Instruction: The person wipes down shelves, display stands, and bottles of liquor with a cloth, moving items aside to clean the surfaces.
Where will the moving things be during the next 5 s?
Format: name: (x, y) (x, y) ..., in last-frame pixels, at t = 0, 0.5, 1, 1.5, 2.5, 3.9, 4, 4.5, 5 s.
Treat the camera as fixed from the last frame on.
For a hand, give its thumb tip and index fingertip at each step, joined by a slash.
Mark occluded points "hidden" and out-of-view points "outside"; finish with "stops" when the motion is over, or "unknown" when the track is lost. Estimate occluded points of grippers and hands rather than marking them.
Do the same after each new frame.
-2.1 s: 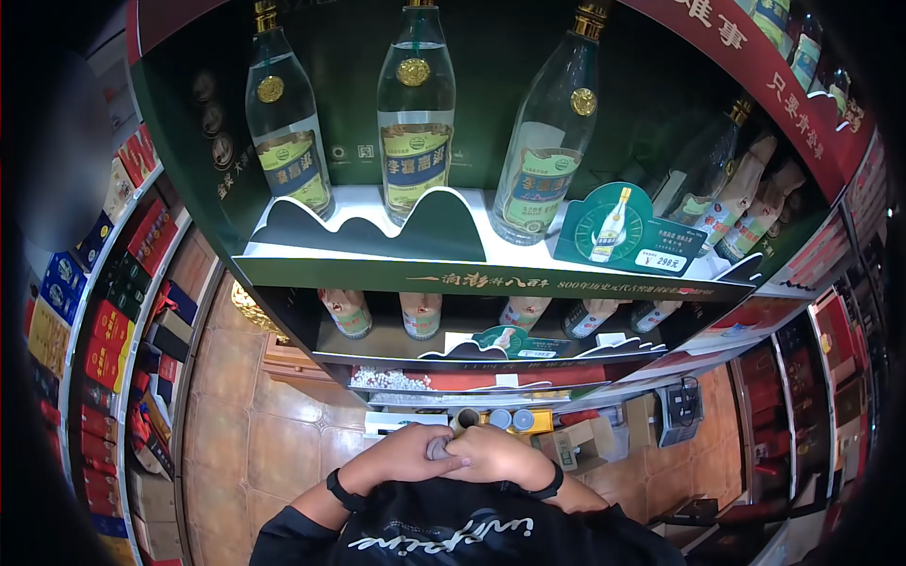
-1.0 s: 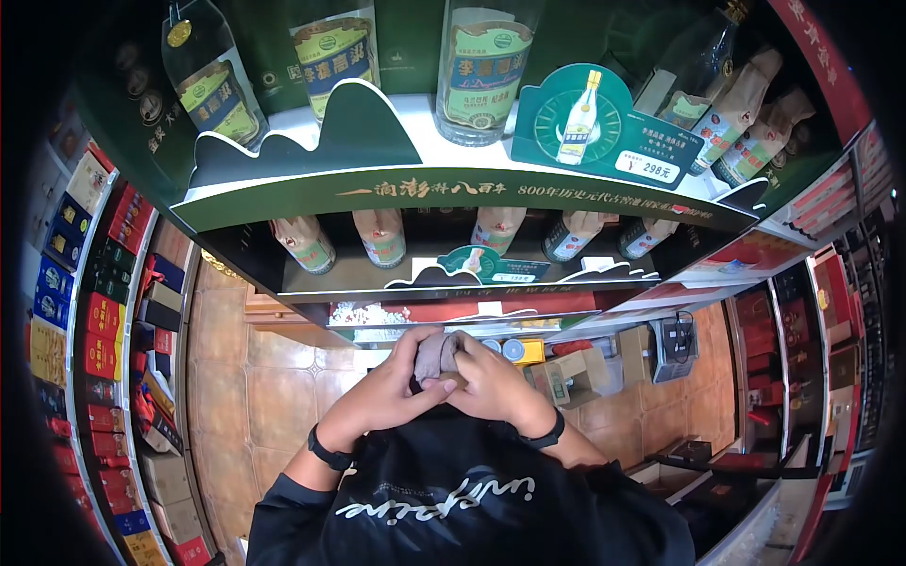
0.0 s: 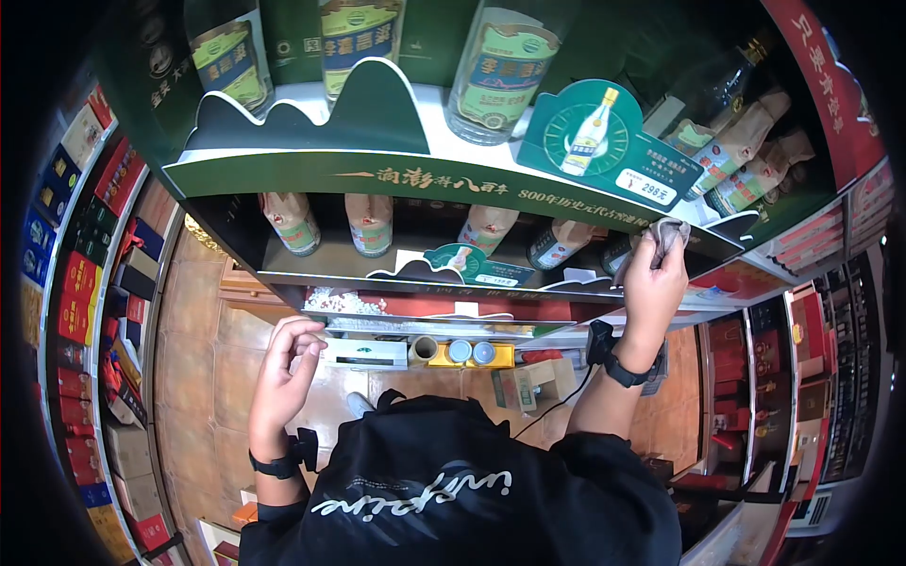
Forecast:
gray cleaning cloth: (667, 235) (649, 228) (605, 210) (523, 192) (227, 177) (388, 181) (446, 190) (675, 254) (582, 352)
left hand: (316, 349)/(317, 329) (300, 356)/(302, 343) (286, 349)/(289, 341) (260, 348)/(264, 341) (230, 382)/(234, 376) (276, 394)/(281, 386) (283, 394)/(290, 386) (351, 401)/(357, 393) (436, 416)/(439, 404)
right hand: (656, 240)/(656, 234) (635, 227)/(636, 228) (583, 210)/(589, 219) (490, 199)/(503, 211) (208, 205)/(226, 200) (375, 190)/(398, 212) (434, 193)/(458, 217) (681, 252)/(681, 245) (601, 340)/(596, 347)

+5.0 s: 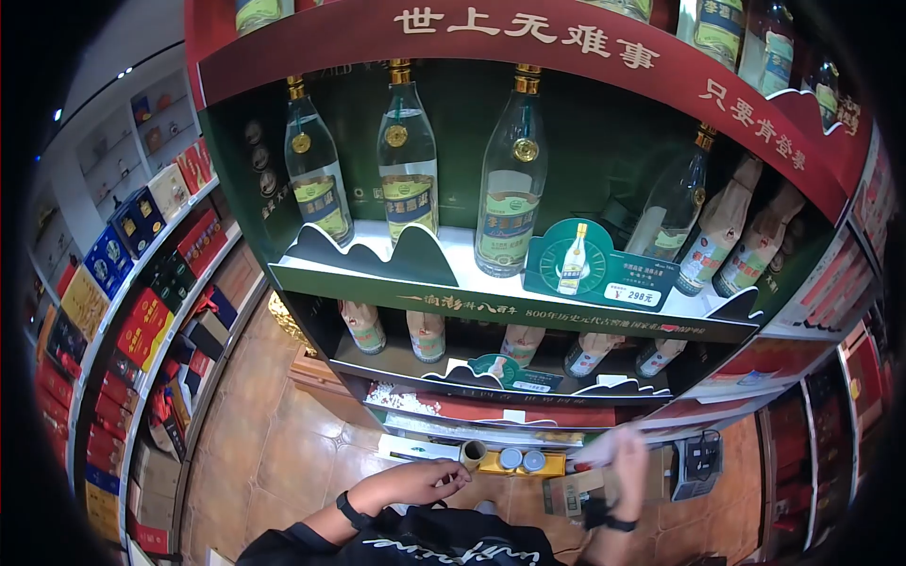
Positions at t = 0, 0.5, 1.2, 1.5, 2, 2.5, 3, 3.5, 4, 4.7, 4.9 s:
gray cleaning cloth: (604, 446) (472, 459) (427, 463) (441, 466) (451, 459) (435, 458) (432, 460) (432, 457) (429, 459) (430, 463) (425, 466)
left hand: (462, 487)/(466, 479) (451, 476)/(456, 488) (425, 472)/(435, 463) (431, 470)/(441, 458) (436, 478)/(437, 471) (428, 482)/(430, 474) (424, 479)/(430, 474) (426, 478)/(433, 466) (426, 488)/(436, 474) (424, 487)/(431, 478) (421, 484)/(428, 473)
right hand: (622, 433)/(620, 441) (465, 485)/(469, 467) (421, 504)/(431, 492) (434, 494)/(454, 490) (439, 474)/(455, 470) (422, 476)/(438, 471) (419, 477)/(436, 474) (421, 475)/(439, 471) (420, 477)/(434, 472) (418, 482)/(425, 474) (411, 479)/(425, 475)

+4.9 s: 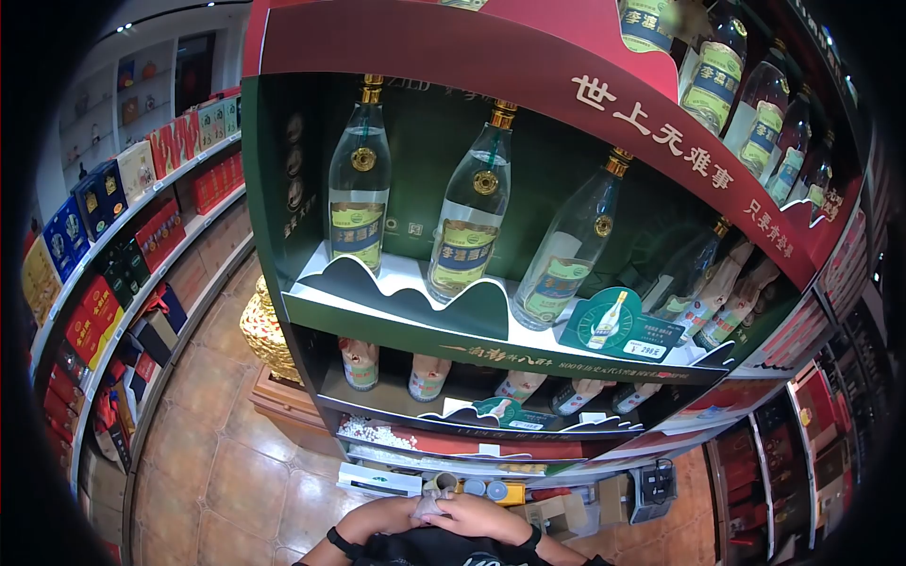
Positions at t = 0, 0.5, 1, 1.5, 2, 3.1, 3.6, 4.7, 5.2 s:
gray cleaning cloth: (430, 505) (421, 498) (599, 404) (388, 31) (520, 101) (427, 510) (505, 506) (570, 533) (609, 476)
left hand: (425, 523)/(427, 511) (412, 518)/(405, 507) (401, 507)/(404, 504) (370, 524)/(381, 521) (331, 524)/(336, 522) (396, 520)/(401, 505) (491, 506)/(492, 499) (581, 534)/(555, 549) (546, 554)/(549, 552)
right hand: (426, 520)/(435, 514) (427, 501)/(437, 498) (589, 404)/(606, 387) (378, 58)/(421, 43) (510, 89)/(545, 64) (432, 524)/(439, 513) (500, 529)/(502, 507) (570, 546)/(561, 534) (608, 475)/(613, 465)

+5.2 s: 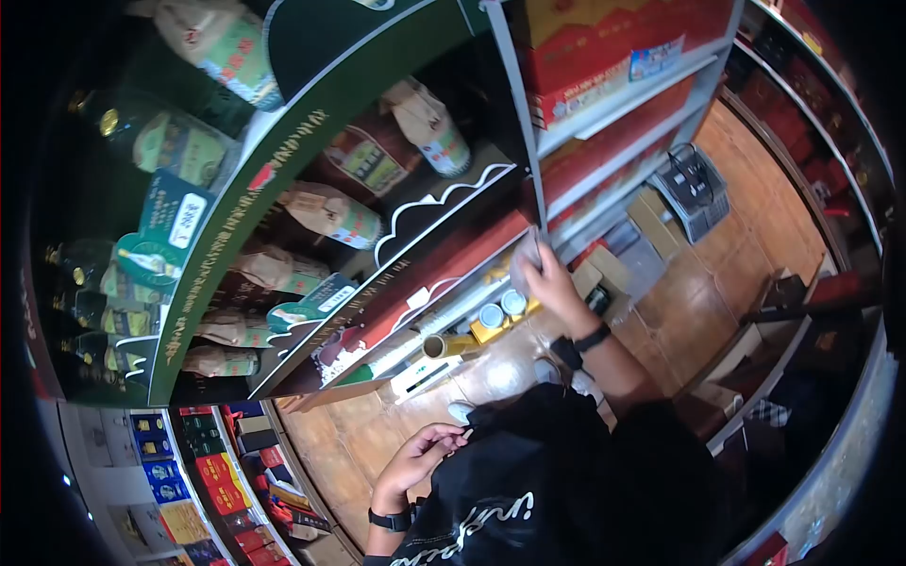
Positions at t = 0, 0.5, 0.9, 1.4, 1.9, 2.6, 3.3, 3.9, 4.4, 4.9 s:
gray cleaning cloth: (527, 259) (485, 207) (511, 198) (395, 271) (434, 229) (450, 237) (441, 246) (314, 346) (255, 402) (270, 385)
left hand: (449, 440)/(461, 431) (446, 439)/(458, 433) (424, 448)/(433, 441) (415, 444)/(426, 440) (413, 456)/(423, 452) (411, 464)/(421, 459) (388, 475)/(397, 470) (324, 459)/(331, 455) (294, 471)/(300, 467) (295, 457)/(301, 455)
right hand: (520, 260)/(525, 238) (463, 219)/(470, 200) (498, 203)/(509, 187) (390, 290)/(389, 269) (421, 244)/(428, 227) (424, 250)/(440, 231) (425, 256)/(429, 248) (312, 359)/(307, 351) (260, 407)/(256, 406) (277, 394)/(269, 389)

